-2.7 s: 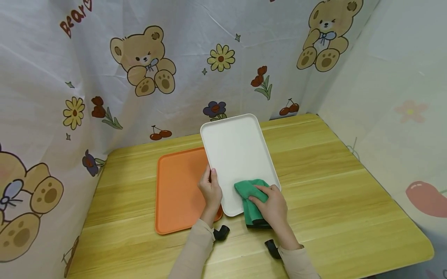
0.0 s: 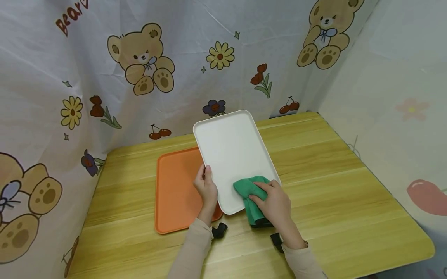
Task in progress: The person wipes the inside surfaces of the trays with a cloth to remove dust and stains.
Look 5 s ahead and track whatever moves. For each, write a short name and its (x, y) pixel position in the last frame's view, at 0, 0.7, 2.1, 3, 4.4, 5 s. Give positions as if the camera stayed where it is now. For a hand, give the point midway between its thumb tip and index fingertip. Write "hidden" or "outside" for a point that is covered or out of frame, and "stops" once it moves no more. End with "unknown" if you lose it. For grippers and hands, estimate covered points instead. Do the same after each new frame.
white tray: (236, 160) (235, 162) (252, 172) stops
green cloth: (256, 199) (270, 190) (308, 180) (297, 184) (281, 183) (267, 177)
left hand: (210, 164) (210, 164) (226, 171) (227, 168) (164, 180) (152, 190)
right hand: (255, 192) (273, 183) (316, 170) (303, 173) (287, 172) (275, 165)

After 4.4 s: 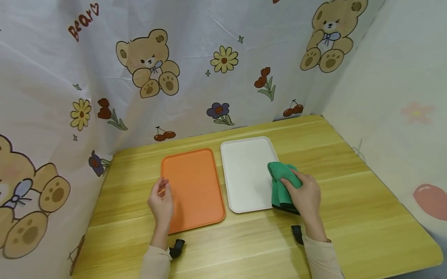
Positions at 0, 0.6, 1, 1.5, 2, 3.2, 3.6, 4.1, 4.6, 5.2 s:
orange tray: (192, 189) (192, 189) (192, 189) (191, 189) (190, 184) (196, 161) (211, 155) (219, 157) (225, 158) (230, 160)
green cloth: (284, 185) (270, 179) (265, 178) (263, 179) (263, 179) (265, 161) (256, 148) (244, 132) (241, 131) (226, 136)
left hand: (168, 181) (156, 191) (162, 192) (162, 194) (159, 189) (167, 168) (181, 161) (190, 161) (196, 162) (200, 163)
right hand: (290, 175) (278, 167) (272, 169) (268, 171) (268, 171) (271, 153) (262, 135) (251, 118) (248, 116) (231, 123)

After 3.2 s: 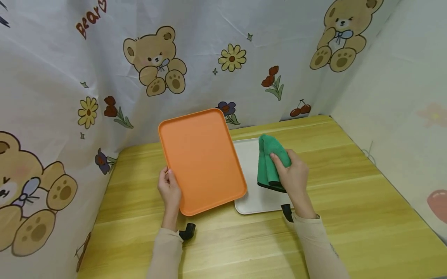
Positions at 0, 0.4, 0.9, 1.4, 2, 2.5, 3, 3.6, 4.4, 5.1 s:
orange tray: (203, 161) (217, 156) (227, 157) (233, 159) (238, 161) stops
green cloth: (272, 162) (264, 150) (251, 133) (248, 132) (233, 137) (222, 144) (219, 146) (234, 140) (255, 136) (239, 140)
left hand: (172, 168) (187, 161) (196, 161) (202, 163) (207, 163) (210, 164) stops
right hand: (279, 155) (271, 136) (260, 118) (256, 117) (239, 123) (224, 131) (222, 133) (240, 127) (265, 124) (246, 128)

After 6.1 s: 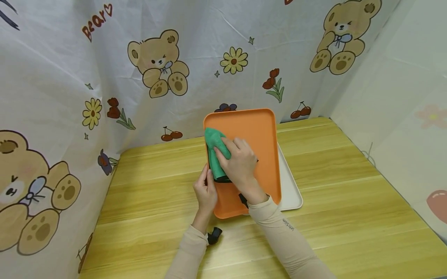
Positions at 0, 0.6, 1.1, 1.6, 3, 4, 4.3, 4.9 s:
orange tray: (243, 163) (242, 163) (240, 161) (240, 162) (242, 163) (241, 163) (240, 162) (234, 159)
green cloth: (219, 154) (236, 152) (254, 147) (259, 148) (224, 164) (235, 163) (244, 162) (260, 159)
right hand: (221, 143) (240, 139) (262, 135) (268, 136) (226, 154) (238, 153) (248, 150) (268, 146)

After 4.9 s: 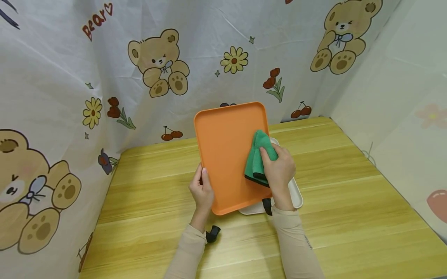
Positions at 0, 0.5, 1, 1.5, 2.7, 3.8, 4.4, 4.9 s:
green cloth: (260, 158) (257, 159) (242, 163) (230, 169) (230, 174) (260, 166) (251, 170) (238, 176)
right hand: (268, 146) (265, 146) (248, 151) (232, 159) (232, 163) (268, 153) (256, 159) (240, 165)

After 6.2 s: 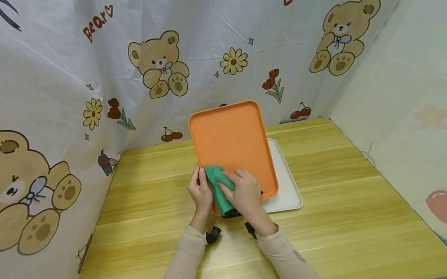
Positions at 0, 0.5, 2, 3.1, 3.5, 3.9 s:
green cloth: (222, 190) (234, 184) (251, 180) (221, 202) (226, 200) (234, 195)
right hand: (222, 178) (235, 173) (255, 169) (220, 191) (225, 188) (234, 182)

